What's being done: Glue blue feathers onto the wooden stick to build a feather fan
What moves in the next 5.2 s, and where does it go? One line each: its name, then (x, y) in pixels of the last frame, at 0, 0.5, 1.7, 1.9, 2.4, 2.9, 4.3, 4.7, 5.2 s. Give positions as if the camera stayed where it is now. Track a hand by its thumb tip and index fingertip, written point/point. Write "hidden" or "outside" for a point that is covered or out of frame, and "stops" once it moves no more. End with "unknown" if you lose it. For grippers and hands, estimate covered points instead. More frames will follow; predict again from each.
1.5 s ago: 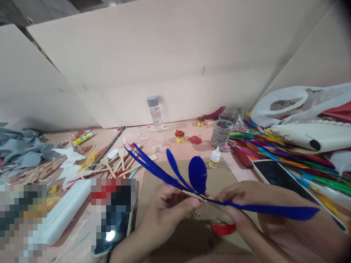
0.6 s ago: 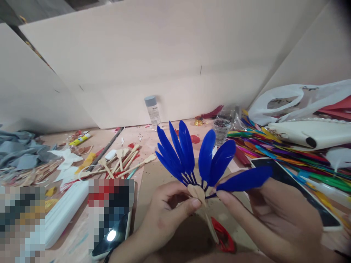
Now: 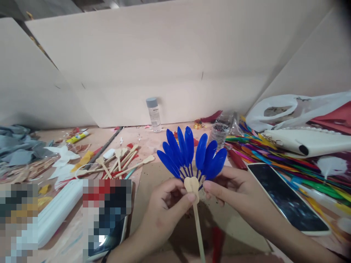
left hand: (197, 194)/(194, 196) (197, 193)/(194, 198) (198, 192)/(198, 197) (198, 192)/(198, 199) (197, 194)/(200, 200) (199, 193)/(198, 198) stops

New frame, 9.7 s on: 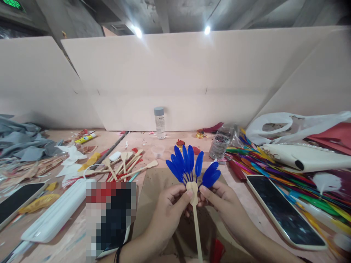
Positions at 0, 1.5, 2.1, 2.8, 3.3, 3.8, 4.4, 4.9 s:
right hand: (198, 185)/(201, 195) (198, 186)/(198, 192) (197, 187)/(197, 192) (198, 187)/(196, 189) (200, 185)/(200, 189) stops

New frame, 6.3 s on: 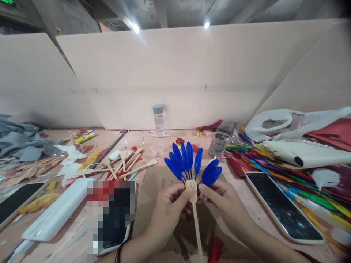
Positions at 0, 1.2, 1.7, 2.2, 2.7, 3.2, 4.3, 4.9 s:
left hand: (196, 187)/(200, 195) (200, 190)/(201, 197) (200, 192)/(201, 197) (199, 190)/(201, 197) (198, 189)/(200, 198) (188, 183)/(189, 188) (188, 183)/(188, 185) (185, 181)/(186, 185)
right hand: (197, 185)/(201, 196) (200, 181)/(197, 185) (198, 181)/(196, 185) (199, 181)/(197, 185) (199, 184)/(196, 184) (195, 188)/(193, 189) (195, 187)/(192, 186) (194, 189)/(191, 189)

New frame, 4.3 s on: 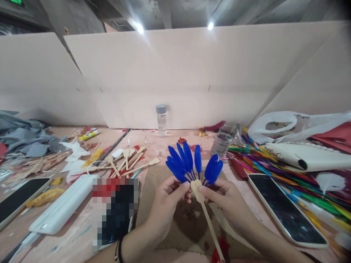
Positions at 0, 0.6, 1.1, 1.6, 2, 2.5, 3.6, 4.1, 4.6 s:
blue feather fan on wooden stick: (194, 179) (193, 180) (193, 179) (193, 180) (193, 179) (192, 180) (186, 177) (188, 180) (189, 179)
left hand: (191, 182)/(191, 184) (188, 180)/(189, 184) (185, 176)/(187, 186) (168, 162)/(165, 166) (187, 174)/(183, 170) (179, 171)/(175, 171) (189, 184)/(180, 171) (196, 203)/(200, 197) (198, 205)/(202, 194)
right hand: (198, 186)/(195, 185) (196, 188)/(194, 188) (196, 187)/(193, 186) (196, 189)/(194, 189) (196, 188)/(194, 188) (195, 190)/(193, 189) (186, 204)/(203, 213) (223, 244)/(246, 250) outside

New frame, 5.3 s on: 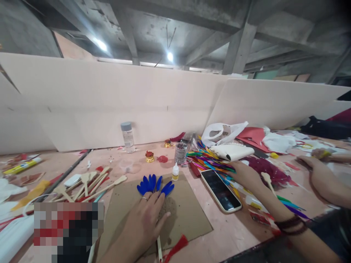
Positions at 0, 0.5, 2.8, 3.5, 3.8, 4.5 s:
single blue feather: hidden hidden (224, 179) (212, 158) (210, 160) (211, 148)
left hand: (166, 211)/(167, 197) (165, 211)/(166, 203) (163, 213)/(166, 210) (164, 213)/(168, 205) (164, 214)/(168, 205) unknown
right hand: (229, 171)/(227, 166) (231, 176)/(225, 175) (219, 172)/(220, 175) (212, 148)/(213, 149) (213, 153)/(212, 153) (213, 137)/(214, 139)

